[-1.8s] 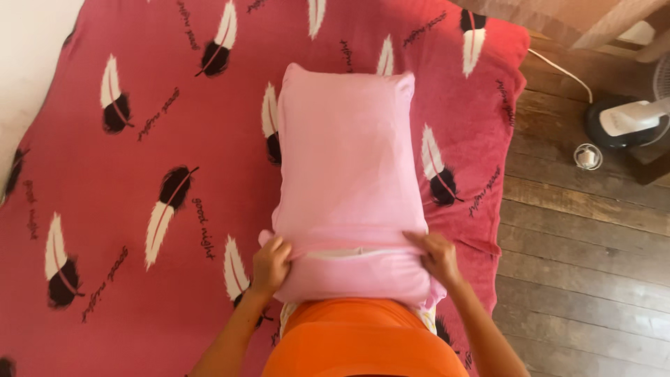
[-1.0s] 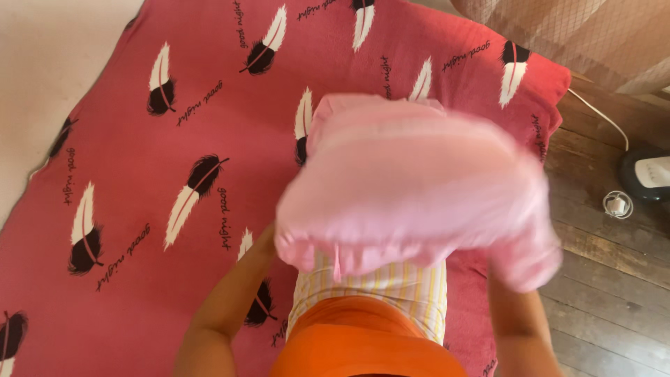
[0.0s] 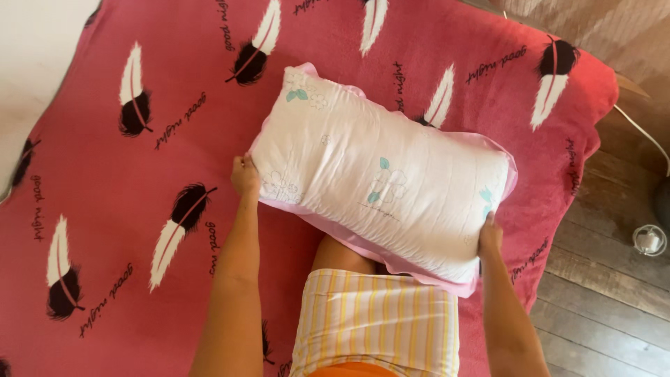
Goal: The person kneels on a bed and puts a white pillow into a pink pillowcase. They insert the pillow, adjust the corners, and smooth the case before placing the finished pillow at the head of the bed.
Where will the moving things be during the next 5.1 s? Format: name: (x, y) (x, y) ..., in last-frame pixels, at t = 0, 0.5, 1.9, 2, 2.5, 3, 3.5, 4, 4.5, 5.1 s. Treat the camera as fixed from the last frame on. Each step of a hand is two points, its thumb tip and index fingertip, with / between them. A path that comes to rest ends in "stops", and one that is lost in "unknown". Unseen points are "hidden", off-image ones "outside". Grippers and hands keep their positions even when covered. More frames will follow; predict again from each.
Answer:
white floral pillow in pink ruffled pillowcase: (377, 180) (359, 166) (362, 156) (362, 156) (368, 161) (343, 74) (338, 66) (338, 58) (348, 62) (342, 56)
left hand: (249, 151)/(247, 161) (225, 169)/(214, 169) (300, 131)/(284, 109) (279, 130)/(258, 117) (248, 121)/(245, 130) (251, 38)/(226, 16) (313, 43)/(303, 16) (312, 43)/(306, 16) (320, 49)/(315, 21) (314, 38)/(310, 11)
right hand: (496, 205)/(483, 218) (506, 186)/(510, 187) (425, 159)/(444, 138) (447, 167)/(473, 154) (494, 167)/(478, 169) (471, 107)/(493, 102) (392, 71)/(413, 55) (396, 67)/(418, 52) (408, 64)/(430, 46) (403, 56)/(424, 38)

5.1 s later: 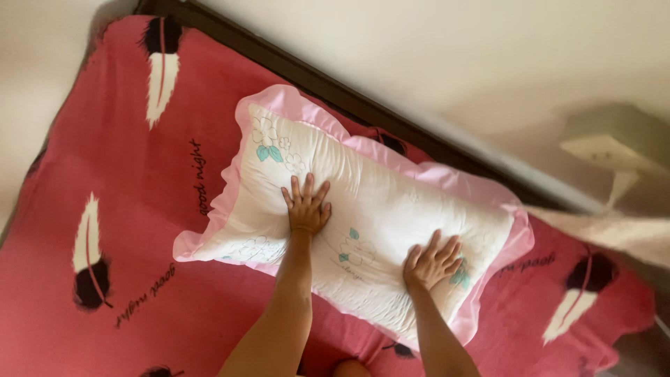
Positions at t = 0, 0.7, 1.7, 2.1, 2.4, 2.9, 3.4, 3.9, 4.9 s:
white floral pillow in pink ruffled pillowcase: (356, 220) (341, 244) (341, 247) (350, 245) (344, 239) (355, 257) (356, 245) (356, 240) (348, 241)
left hand: (329, 203)/(328, 182) (186, 253)/(173, 234) (267, 322)/(270, 314) (269, 314)/(269, 308) (250, 315)/(250, 307) (187, 294)/(190, 290) (153, 268)/(142, 263) (187, 202)/(190, 202) (300, 215)/(296, 187)
right hand: (419, 243)/(440, 228) (469, 368)/(471, 365) outside outside outside outside outside (433, 304)/(453, 290) (392, 267)/(408, 246)

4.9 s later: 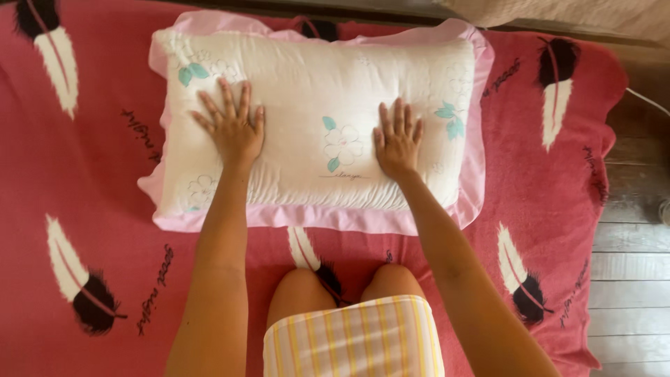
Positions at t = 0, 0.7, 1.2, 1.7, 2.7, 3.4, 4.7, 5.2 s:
white floral pillow in pink ruffled pillowcase: (322, 124) (322, 145) (325, 148) (300, 93) stops
left hand: (261, 107)/(245, 81) (272, 48)/(265, 48) (265, 33)/(264, 23) (271, 49)/(260, 21) (121, 268)/(103, 261) (215, 198)/(171, 208) (531, 158)/(538, 138) (646, 98)/(662, 77)
right hand: (375, 128)/(383, 102) (396, 48)/(392, 37) (401, 40)/(406, 39) (403, 73)/(404, 52) (363, 194)/(378, 166) (460, 211)/(472, 192) (580, 204)/(601, 200) (594, 210)/(618, 205)

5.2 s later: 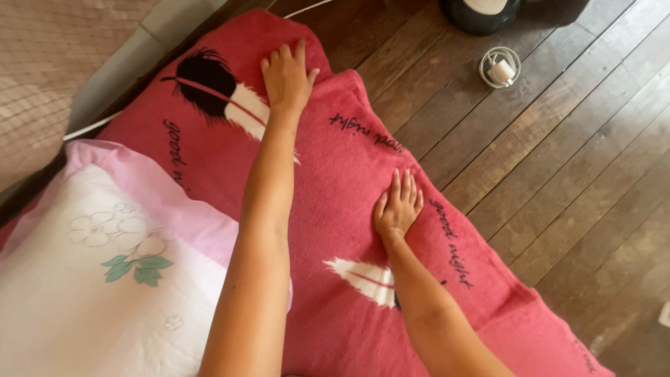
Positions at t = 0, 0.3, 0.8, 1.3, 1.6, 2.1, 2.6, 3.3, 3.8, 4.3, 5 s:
red feather-print blanket: (361, 330) (375, 322) (373, 330) (376, 326) (382, 324) (377, 324) (378, 318) (375, 340) outside outside outside
left hand: (311, 72)/(299, 48) (307, 30)/(304, 21) (360, 109)/(346, 103) (351, 71)/(348, 61) (287, 22)/(277, 18) (307, 43)/(290, 37) (293, 38)/(277, 34) (361, 125)/(351, 121) (319, 262)/(320, 233) (288, 281)/(275, 250) (189, 335)/(159, 318)
right hand: (385, 194)/(399, 172) (385, 195)/(398, 172) (384, 195)/(398, 172) (382, 195)/(395, 173) (383, 197)/(397, 174) (383, 198)/(397, 175) (384, 197)/(398, 175) (377, 204)/(389, 180) (376, 211)/(390, 189) (463, 266)/(468, 266) (419, 257)/(433, 236)

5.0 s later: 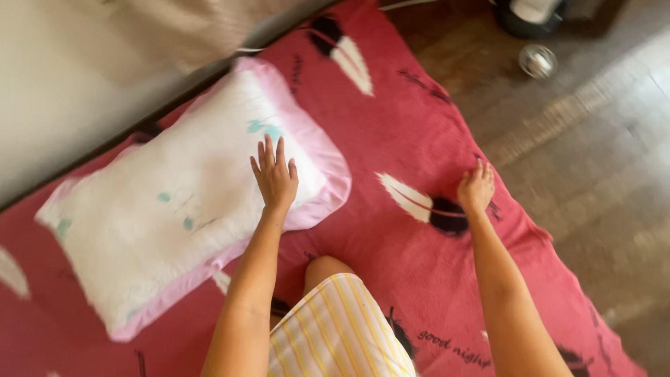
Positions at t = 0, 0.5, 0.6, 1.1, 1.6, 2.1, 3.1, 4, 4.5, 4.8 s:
white floral pillow in pink ruffled pillowcase: (188, 199) (188, 199) (188, 199) (226, 168) (224, 167) (217, 162) stops
left hand: (290, 162)/(278, 139) (200, 215)/(183, 205) (179, 232)/(158, 225) (180, 268)/(177, 277) (173, 278)/(167, 277) (165, 202)/(138, 195) (174, 193)/(149, 186) (186, 237)/(159, 230) (187, 232)/(154, 221) (180, 210)/(144, 196)
right hand: (462, 170)/(477, 154) (303, 170)/(297, 150) (312, 165)/(312, 144) (333, 181)/(341, 186) (348, 170)/(356, 167) (242, 157)/(237, 133) (240, 153)/(239, 129) (258, 183)/(259, 157) (240, 190)/(244, 153) (226, 171)/(233, 137)

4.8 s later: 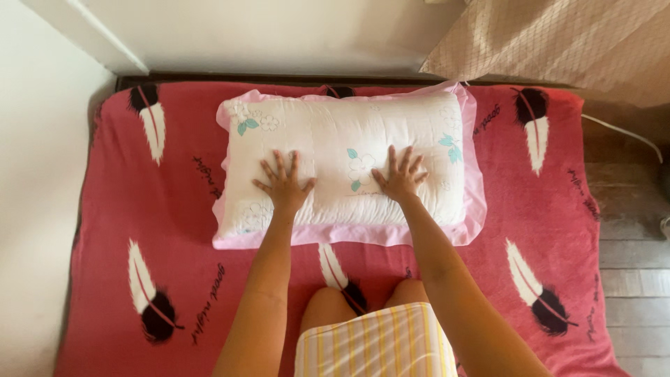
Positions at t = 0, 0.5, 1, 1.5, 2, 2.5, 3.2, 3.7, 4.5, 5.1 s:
left hand: (315, 182)/(294, 153) (315, 155)/(293, 129) (317, 154)/(293, 129) (312, 149)/(291, 121) (310, 160)/(289, 131) (275, 257)/(247, 234) outside/(205, 365) outside outside outside
right hand: (372, 171)/(392, 147) (362, 151)/(383, 132) (361, 147)/(380, 130) (356, 143)/(376, 127) (360, 152)/(378, 133) (394, 236)/(411, 209) outside/(400, 350) outside outside/(397, 367) outside/(393, 340)

